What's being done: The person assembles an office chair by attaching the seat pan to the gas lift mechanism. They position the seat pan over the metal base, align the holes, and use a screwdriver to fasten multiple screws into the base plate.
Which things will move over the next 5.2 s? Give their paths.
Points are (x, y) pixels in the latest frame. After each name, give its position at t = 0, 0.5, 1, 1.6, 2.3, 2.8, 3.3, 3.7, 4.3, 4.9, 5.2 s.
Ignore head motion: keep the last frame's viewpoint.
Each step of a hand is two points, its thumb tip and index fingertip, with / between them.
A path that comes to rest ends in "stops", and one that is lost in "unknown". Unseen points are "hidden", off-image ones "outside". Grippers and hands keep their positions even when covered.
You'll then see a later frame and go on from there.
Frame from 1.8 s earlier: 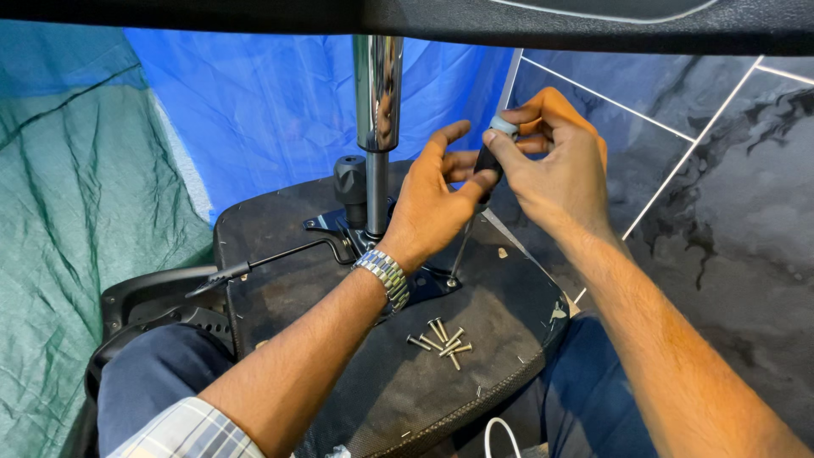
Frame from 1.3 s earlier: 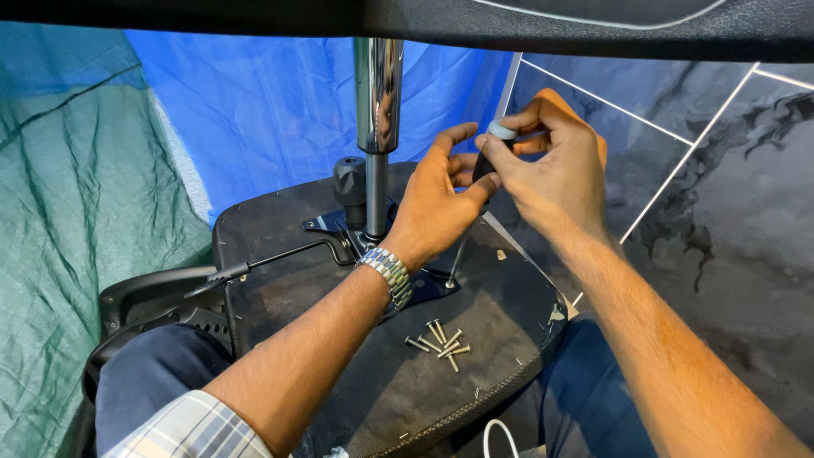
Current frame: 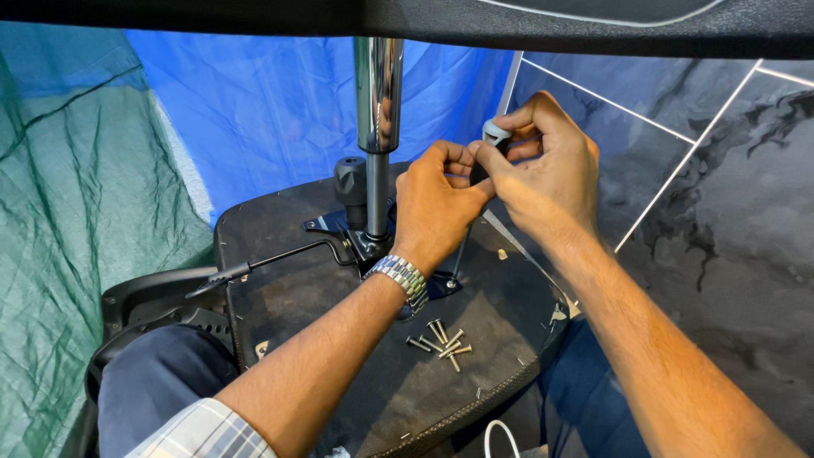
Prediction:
screwdriver with black and grey handle: (480, 187) (484, 189) (479, 188) (474, 191) (511, 292) (503, 326) (451, 279) (419, 294) (411, 312) stops
silver screw: (462, 349) (462, 349) (462, 349) (462, 349) (462, 349) (464, 349) (388, 307) (361, 319) hidden hidden hidden
left hand: (499, 176)/(471, 168) (498, 182)/(483, 173) (495, 180)/(478, 169) (471, 208)/(461, 162) (433, 317)/(437, 305) (411, 309)/(414, 296) (359, 293)/(360, 277) (345, 318)/(348, 296) (358, 316)/(354, 308) (349, 324)/(354, 308) (353, 320)/(349, 302)
right hand: (479, 145)/(503, 130) (483, 146)/(508, 131) (483, 149)/(501, 134) (464, 186)/(503, 107) (459, 259)/(466, 261) (471, 346)/(475, 336) (408, 295)/(415, 285) (381, 308)/(390, 298) (377, 313)/(380, 308) (380, 316)/(383, 321) (380, 319)/(382, 317)

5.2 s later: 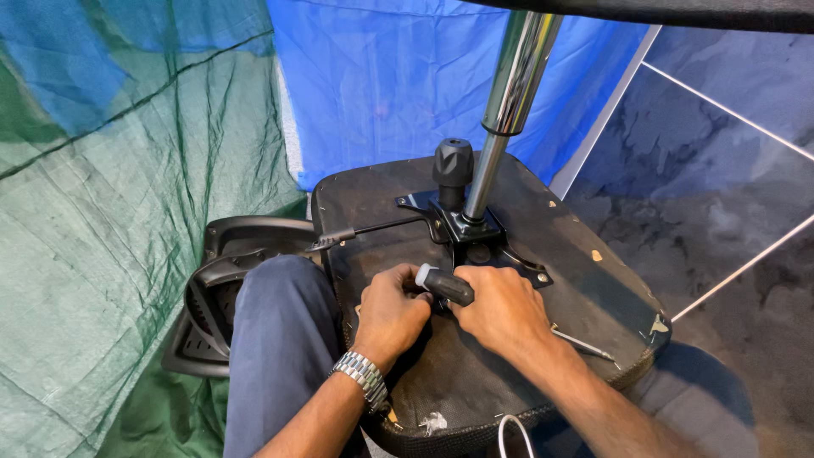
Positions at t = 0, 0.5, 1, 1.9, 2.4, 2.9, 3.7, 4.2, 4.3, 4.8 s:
screwdriver with black and grey handle: (486, 303) (499, 209) (478, 178) (469, 186) (471, 190) (473, 194) (471, 193) (460, 190) (463, 191) (470, 199)
left hand: (429, 294)/(426, 277) (471, 222)/(470, 199) (485, 180)/(467, 144) (474, 185)/(470, 150) (483, 185)/(437, 129) (486, 179)/(439, 92) (485, 170)/(467, 141) (478, 165)/(466, 127) (468, 173)/(459, 127) (484, 202)/(456, 156)
right hand: (456, 299)/(458, 297) (487, 191)/(479, 164) (477, 170)/(497, 67) (460, 173)/(481, 80) (467, 147)/(487, 105) (482, 128)/(492, 115) (463, 133)/(478, 112) (469, 136)/(480, 122) (470, 136)/(477, 122) (457, 139)/(486, 123)

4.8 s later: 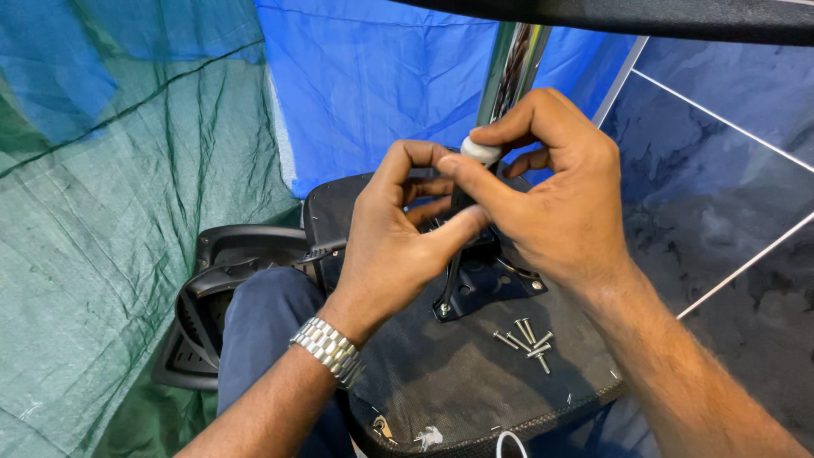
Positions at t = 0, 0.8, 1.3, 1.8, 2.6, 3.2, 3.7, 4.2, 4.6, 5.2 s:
left hand: (478, 216)/(450, 171) (478, 200)/(425, 120) (477, 195)/(436, 135) (492, 197)/(448, 150) (493, 195)/(468, 169) (484, 191)/(463, 156) (475, 196)/(453, 153) (475, 190)/(435, 149) (472, 191)/(453, 162) (488, 200)/(452, 171)
right hand: (450, 155)/(478, 140) (457, 150)/(474, 131) (452, 153)/(479, 140) (464, 146)/(481, 133) (463, 154)/(492, 138) (470, 155)/(478, 144) (475, 158)/(473, 142) (458, 158)/(468, 141) (478, 163)/(482, 144) (456, 160)/(484, 144)

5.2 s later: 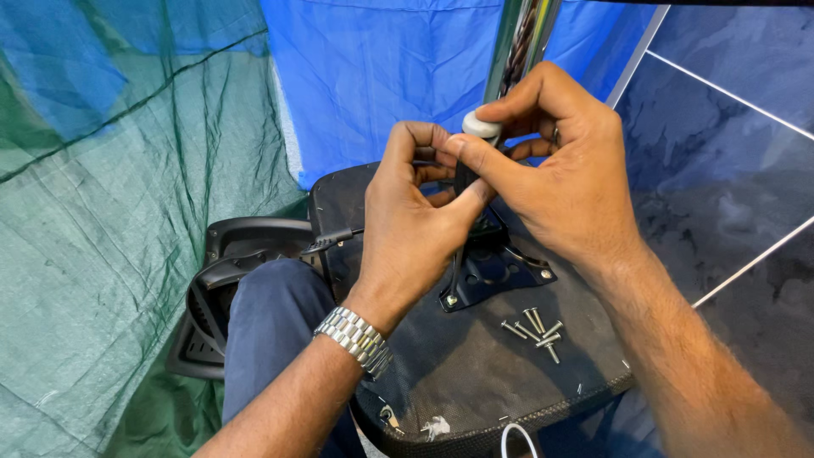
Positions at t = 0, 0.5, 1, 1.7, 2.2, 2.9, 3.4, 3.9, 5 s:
left hand: (488, 179)/(450, 150) (487, 176)/(456, 148) (489, 167)/(466, 127) (503, 190)/(468, 142) (489, 172)/(457, 143) (487, 171)/(442, 99) (487, 176)/(463, 124) (480, 181)/(448, 139) (492, 164)/(461, 140)
right hand: (453, 137)/(483, 119) (462, 136)/(482, 117) (480, 140)/(490, 120) (464, 145)/(482, 123) (463, 148)/(498, 136) (489, 136)/(502, 127) (478, 137)/(480, 115) (467, 156)/(470, 94) (463, 145)/(476, 108)

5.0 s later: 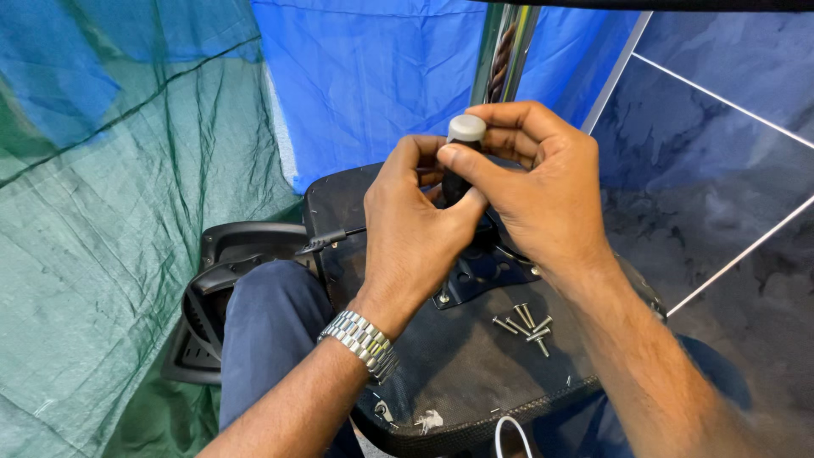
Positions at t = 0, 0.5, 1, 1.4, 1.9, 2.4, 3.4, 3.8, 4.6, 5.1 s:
left hand: (483, 169)/(452, 146) (470, 172)/(450, 151) (476, 174)/(456, 153) (464, 178)/(440, 149) (468, 184)/(417, 101) (468, 178)/(421, 96) (477, 176)/(433, 92) (477, 183)/(425, 89) (479, 189)/(434, 123) (470, 187)/(425, 121)
right hand: (454, 151)/(466, 116) (446, 147)/(469, 92) (449, 149)/(478, 121) (451, 162)/(473, 109) (451, 157)/(466, 97) (461, 161)/(459, 107) (465, 158)/(464, 116) (464, 161)/(474, 106) (451, 164)/(467, 136) (457, 166)/(469, 136)

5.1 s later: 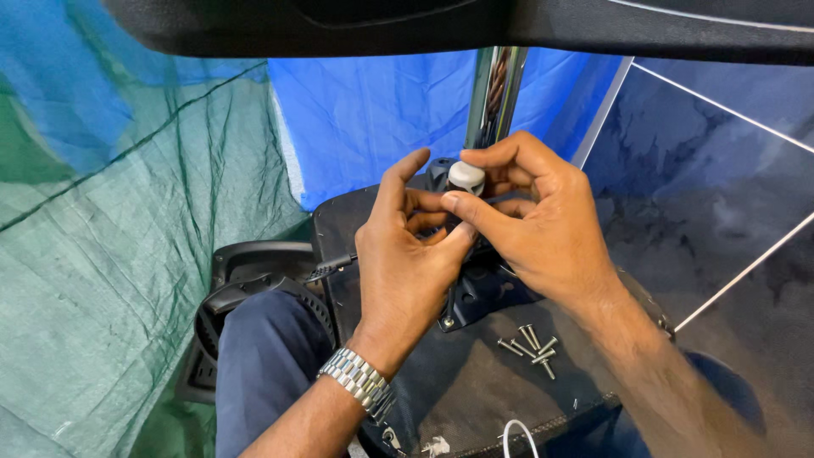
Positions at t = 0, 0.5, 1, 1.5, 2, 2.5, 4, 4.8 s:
screwdriver with black and grey handle: (459, 237) (457, 232) (459, 233) (462, 232) (457, 232) (457, 235) (589, 341) (554, 342)
left hand: (470, 217)/(423, 151) (473, 219)/(447, 177) (477, 216)/(444, 203) (474, 217)/(466, 192) (475, 220)/(456, 197) (470, 229)/(471, 202) (509, 355)/(496, 318) (361, 253)/(333, 229)
right hand: (456, 197)/(467, 166) (461, 199)/(453, 148) (467, 202)/(455, 151) (454, 193)/(472, 162) (459, 198)/(455, 158) (445, 187)/(470, 167) (549, 363)/(569, 337) (520, 343)/(530, 341)

